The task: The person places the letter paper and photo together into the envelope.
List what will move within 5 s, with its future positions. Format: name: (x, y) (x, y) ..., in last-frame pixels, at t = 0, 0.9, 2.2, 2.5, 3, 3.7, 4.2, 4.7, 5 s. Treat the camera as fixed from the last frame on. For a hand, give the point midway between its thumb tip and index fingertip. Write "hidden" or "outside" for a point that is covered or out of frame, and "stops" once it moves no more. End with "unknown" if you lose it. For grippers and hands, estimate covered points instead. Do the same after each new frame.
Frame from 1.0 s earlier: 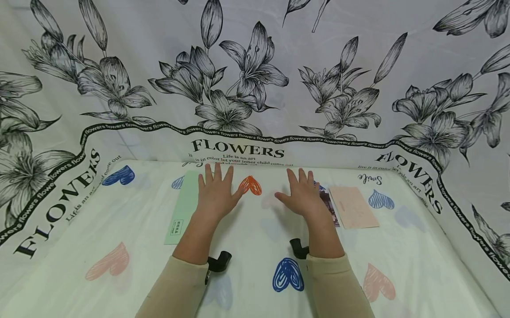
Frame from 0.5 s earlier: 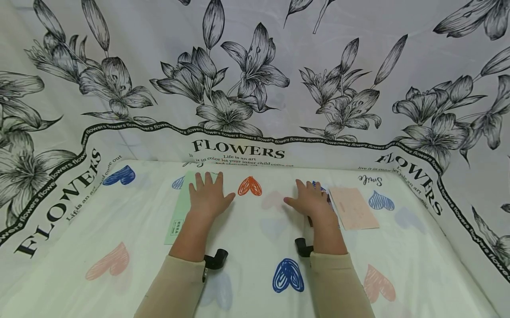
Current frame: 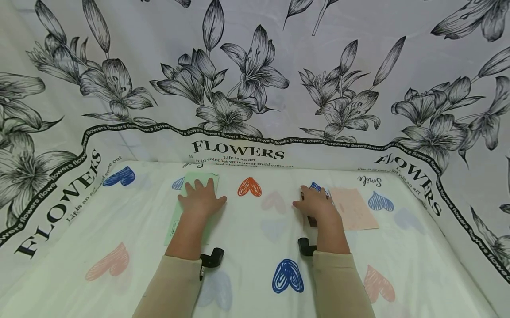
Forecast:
light green envelope: (194, 208) (194, 208) (190, 211) (192, 210) (193, 206) (186, 203) (191, 200) (204, 200) (206, 198)
dark printed photo: (321, 208) (320, 209) (325, 217) (323, 219) (317, 204) (309, 188) (300, 184) (285, 183) (280, 183)
left hand: (210, 189) (201, 192) (194, 202) (195, 202) (195, 198) (190, 198) (195, 197) (207, 197) (211, 196)
right hand: (293, 195) (300, 197) (321, 196) (318, 198) (328, 189) (325, 179) (318, 180) (304, 181) (298, 180)

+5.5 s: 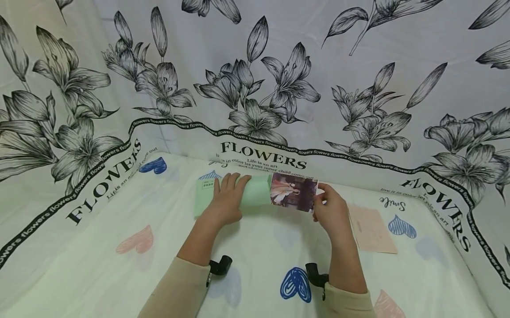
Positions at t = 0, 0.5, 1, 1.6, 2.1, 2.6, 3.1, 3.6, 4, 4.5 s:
light green envelope: (233, 195) (235, 193) (239, 193) (246, 194) (252, 196) (254, 197) (262, 201) (261, 200) (257, 197) (255, 197)
left hand: (236, 194) (238, 194) (242, 193) (248, 193) (254, 196) (256, 197) (266, 202) (265, 202) (261, 199) (258, 199)
right hand: (312, 191) (310, 190) (310, 190) (294, 190) (287, 187) (287, 185) (284, 182) (288, 181) (294, 186) (302, 188)

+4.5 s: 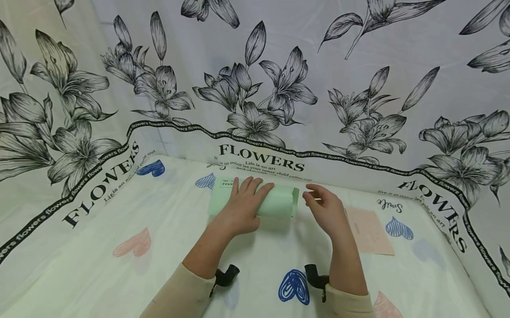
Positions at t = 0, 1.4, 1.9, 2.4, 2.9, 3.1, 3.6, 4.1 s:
light green envelope: (253, 199) (250, 199) (248, 197) (244, 197) (243, 195) stops
pink letter paper: (369, 231) (369, 231) (370, 232) (369, 231) (365, 226) (362, 220) (359, 200) (338, 191)
left hand: (257, 201) (254, 199) (251, 197) (246, 194) stops
right hand: (300, 189) (351, 220) (360, 235) (367, 243) (376, 235) (376, 225) (384, 203) (353, 195)

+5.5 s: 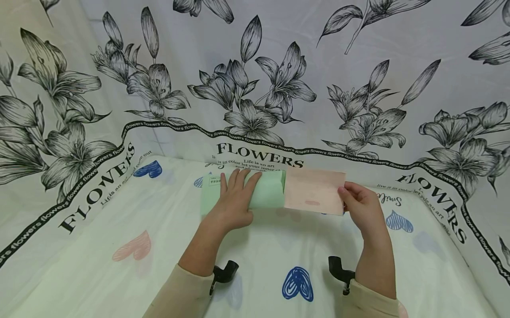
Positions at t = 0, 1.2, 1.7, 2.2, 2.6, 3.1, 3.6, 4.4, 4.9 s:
light green envelope: (243, 193) (250, 195) (254, 195) (255, 195) (258, 196) (255, 197) (256, 197) (250, 194) (252, 195)
pink letter paper: (315, 192) (308, 194) (300, 196) (299, 196) (301, 196) (299, 196) (296, 197) stops
left hand: (246, 192) (252, 195) (257, 196) (257, 196) (264, 197) (261, 197) (262, 198) (256, 195) (258, 196)
right hand: (335, 186) (327, 188) (311, 189) (304, 192) (308, 189) (307, 189) (295, 192) (304, 184) (296, 185)

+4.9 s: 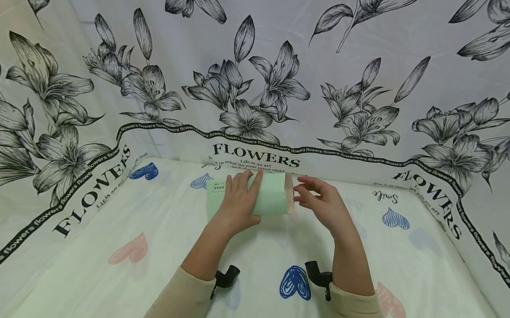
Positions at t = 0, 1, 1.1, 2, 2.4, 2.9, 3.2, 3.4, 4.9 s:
light green envelope: (248, 195) (248, 195) (248, 195) (250, 195) (256, 198) (264, 203) (264, 203) (265, 203) (257, 220)
left hand: (254, 196) (255, 196) (256, 195) (259, 196) (264, 197) (272, 202) (272, 202) (270, 201) (270, 229)
right hand: (292, 184) (284, 187) (283, 187) (283, 188) (281, 195) (279, 203) (279, 203) (279, 201) (309, 182)

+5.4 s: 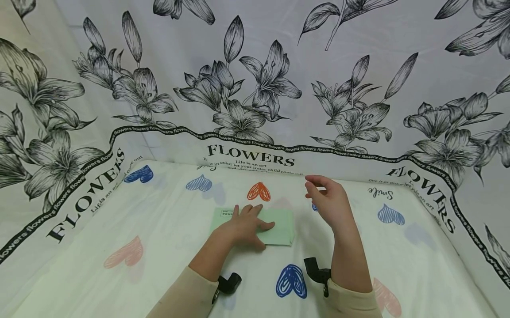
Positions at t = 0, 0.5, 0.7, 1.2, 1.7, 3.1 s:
light green envelope: (253, 226) (252, 226) (250, 221) (237, 214) (235, 218) (238, 220)
left hand: (264, 237) (262, 235) (259, 230) (248, 216) (241, 216) (242, 221)
right hand: (302, 181) (301, 182) (301, 182) (300, 183) (299, 183) (289, 207)

